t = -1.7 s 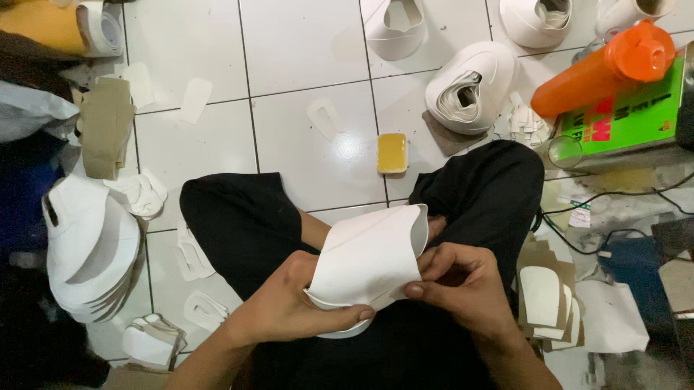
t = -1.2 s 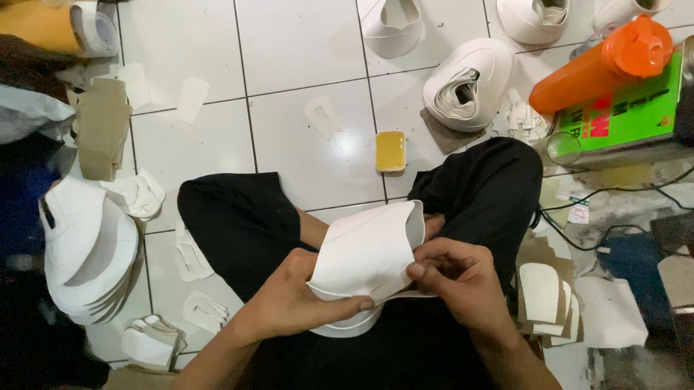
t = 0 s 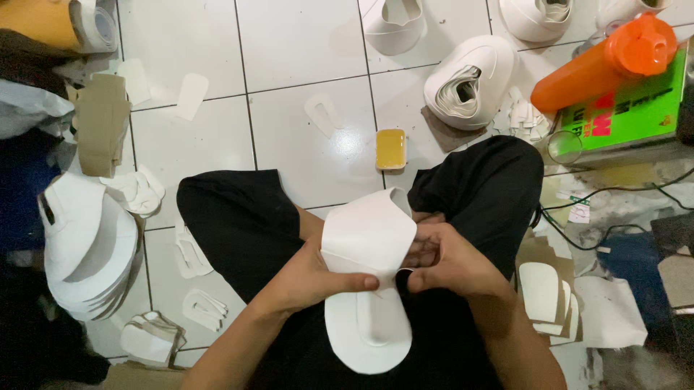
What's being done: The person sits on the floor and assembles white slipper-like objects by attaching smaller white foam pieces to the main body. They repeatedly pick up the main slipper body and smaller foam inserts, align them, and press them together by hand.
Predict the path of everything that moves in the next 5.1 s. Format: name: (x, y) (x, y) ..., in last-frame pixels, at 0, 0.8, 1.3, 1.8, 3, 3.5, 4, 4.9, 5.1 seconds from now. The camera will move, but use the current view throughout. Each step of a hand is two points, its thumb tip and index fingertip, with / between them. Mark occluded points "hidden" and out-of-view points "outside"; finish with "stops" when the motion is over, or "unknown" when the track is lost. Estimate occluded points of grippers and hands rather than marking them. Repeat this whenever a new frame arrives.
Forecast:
white slipper upper: (367, 271) (374, 244) (368, 253) (343, 240) (352, 223) (354, 232) (351, 227) (348, 219) (341, 211)
left hand: (384, 287)/(379, 261) (393, 278)/(382, 254) (386, 266)/(374, 252) (351, 236)/(362, 222) (356, 254)/(340, 291) (369, 241)/(357, 230) (361, 231)/(348, 225) (371, 244)/(350, 213) (369, 242)/(346, 221)
right hand: (398, 298)/(385, 250) (385, 249)/(391, 237) (383, 261)/(385, 251) (390, 272)/(395, 231) (389, 279)/(383, 249) (382, 258)/(384, 236) (375, 242)/(381, 233) (378, 249)/(381, 236) (382, 261)/(381, 247)

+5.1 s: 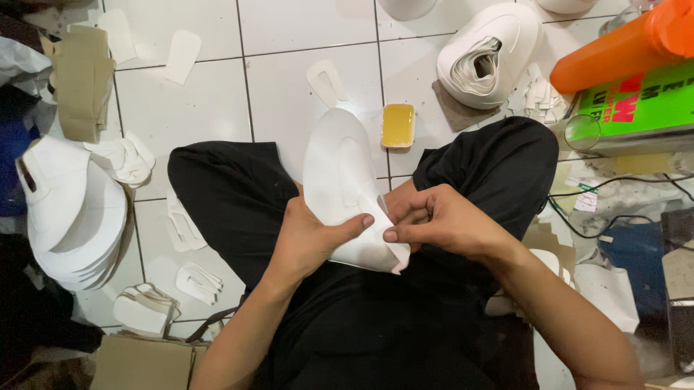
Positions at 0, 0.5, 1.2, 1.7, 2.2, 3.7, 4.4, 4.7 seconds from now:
white slipper upper: (347, 193) (338, 185) (350, 192) (342, 252) (366, 207) (377, 224) (373, 227) (372, 221)
left hand: (377, 228)/(351, 203) (371, 207)/(346, 201) (371, 208)/(353, 233) (345, 238)/(352, 227) (350, 235)/(358, 199) (346, 213)/(357, 196) (378, 263)/(365, 220) (385, 253)/(379, 231)
right hand: (388, 247)/(387, 232) (389, 247)/(388, 234) (388, 236)/(368, 221) (373, 278)/(384, 266) (389, 220)/(386, 196) (416, 196)/(418, 184) (399, 221)/(417, 235) (424, 244)/(415, 220)

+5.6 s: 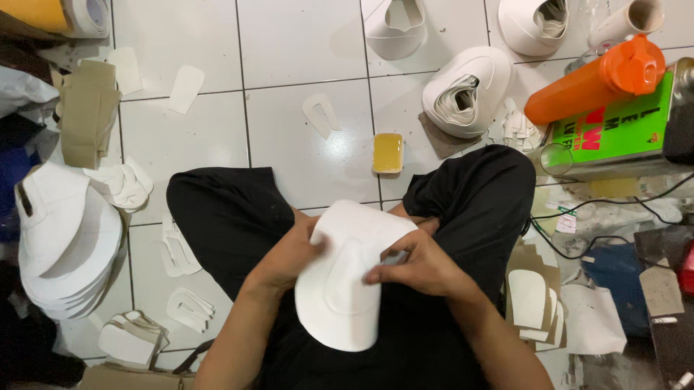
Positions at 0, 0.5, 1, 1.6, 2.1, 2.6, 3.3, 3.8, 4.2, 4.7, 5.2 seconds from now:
white slipper upper: (347, 271) (332, 222) (365, 250) (374, 244) (374, 206) outside outside (530, 15) stops
white slipper upper: (395, 26) (395, 26) (395, 26) (395, 26) (395, 26) (395, 26) (395, 26) (385, 8) (256, 247) (260, 263) (282, 275)
U-shaped white foam piece: (321, 114) (321, 114) (321, 114) (321, 114) (321, 114) (321, 114) (321, 114) (321, 114) (321, 114) (306, 125) (341, 117)
left hand: (333, 240)/(354, 229) (332, 249)/(335, 219) (370, 270)/(365, 257) (345, 231)/(361, 221) (338, 185)/(370, 176) (273, 206)/(288, 198) (263, 213)/(281, 204) (260, 212)/(280, 199) (190, 206)/(207, 200) (228, 231)/(186, 238) (259, 255)/(263, 248)
right hand: (364, 284)/(375, 275) (387, 285)/(396, 268) (367, 267)/(372, 244) (379, 216)/(382, 193) (405, 210)/(411, 196) outside (536, 19)/(543, 1) (387, 17)/(386, 7) (262, 308)/(257, 287) (307, 127)/(306, 120) (361, 117)/(347, 115)

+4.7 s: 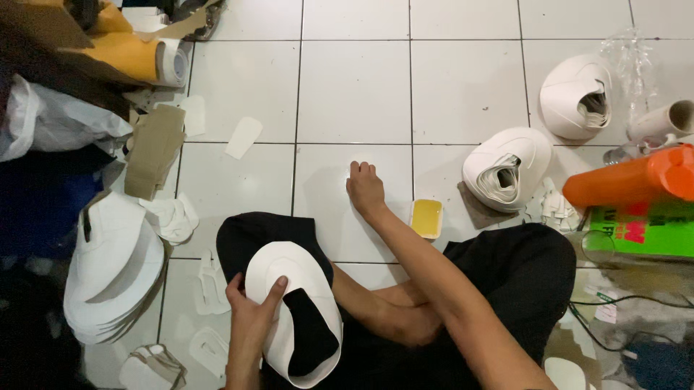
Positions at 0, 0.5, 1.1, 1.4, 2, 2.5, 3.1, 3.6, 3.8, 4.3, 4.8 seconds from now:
white slipper upper: (293, 309) (316, 327) (381, 263) (392, 284) (417, 311) (421, 310) (402, 316) (392, 353) (406, 323) (406, 336) (411, 326)
U-shaped white foam piece: (354, 180) (397, 184) (449, 351) (443, 388) (431, 385) (432, 383) (428, 371) (454, 374) (465, 369) (465, 387) (463, 373)
left hand: (283, 285)/(237, 282) (316, 317)/(314, 305) (399, 282)/(398, 286) (411, 306)/(410, 298) (437, 357)/(432, 297) (441, 361)/(448, 320) (431, 374)/(402, 376) (395, 370)/(411, 346) (416, 373)/(418, 342) outside/(417, 369) (428, 385)/(412, 373)
right hand: (356, 183)/(356, 177) (418, 189)/(404, 185) (461, 353)/(454, 332) (454, 389)/(439, 362) (437, 389)/outside (440, 386)/outside (425, 376)/(428, 383) outside/(456, 383) outside/(452, 370) (441, 389)/outside (440, 387)/(449, 377)

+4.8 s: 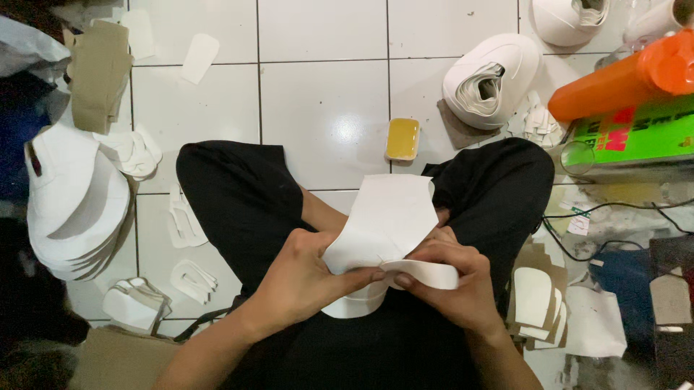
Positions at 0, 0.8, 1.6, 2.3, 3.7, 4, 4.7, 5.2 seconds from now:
white slipper upper: (377, 238) (368, 239) (370, 231) (370, 238) (380, 241) (386, 233) (378, 248) (365, 274)
U-shaped white foam piece: (423, 273) (419, 275) (398, 272) (393, 274) (395, 276) (403, 260) (402, 271) (404, 271)
left hand: (382, 281)/(367, 272) (377, 282)/(365, 277) (364, 294)/(353, 260) (370, 291)/(362, 268) (376, 295)/(375, 262) (373, 293)/(366, 257) (385, 267)/(382, 263) (387, 274)/(387, 244)
right hand: (397, 285)/(406, 275) (383, 277)/(390, 275) (388, 285)/(395, 278) (404, 281)/(420, 283) (389, 284)/(389, 256) (413, 233)/(417, 221) (392, 255)/(394, 248) (387, 285)/(391, 270)

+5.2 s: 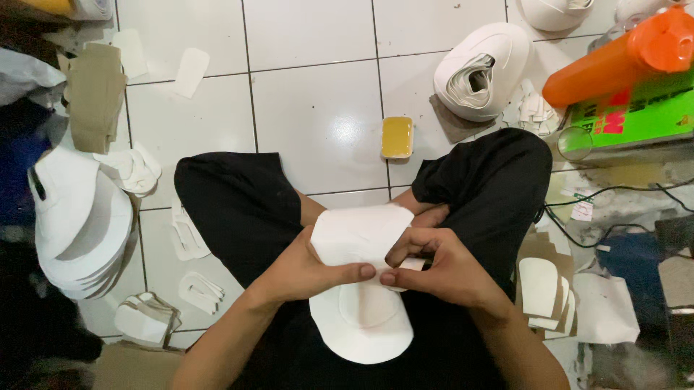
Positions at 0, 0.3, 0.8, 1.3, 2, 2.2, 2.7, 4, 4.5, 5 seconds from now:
white slipper upper: (361, 276) (363, 261) (372, 249) (369, 259) (343, 264) (333, 234) (342, 211) (361, 220) (357, 204) (352, 214)
U-shaped white foam piece: (399, 271) (400, 278) (400, 280) (401, 279) (396, 267) (398, 256) (401, 245) (387, 268) (387, 241) (383, 250)
left hand: (380, 275)/(380, 245) (373, 278)/(375, 238) (367, 299)/(359, 286) (377, 285)/(366, 262) (368, 245)/(369, 230) (348, 236)/(354, 228) (348, 241)/(361, 221) (372, 247)/(358, 222) (371, 208)/(359, 221) (373, 230)/(359, 224)
right hand: (384, 286)/(388, 270) (381, 286)/(377, 262) (417, 256)/(405, 261) (407, 265)/(406, 264) (381, 299)/(377, 260) (382, 287)/(400, 242) (397, 260)/(399, 232) (384, 253)/(389, 244) (377, 224)/(383, 217) (378, 237)/(381, 224)

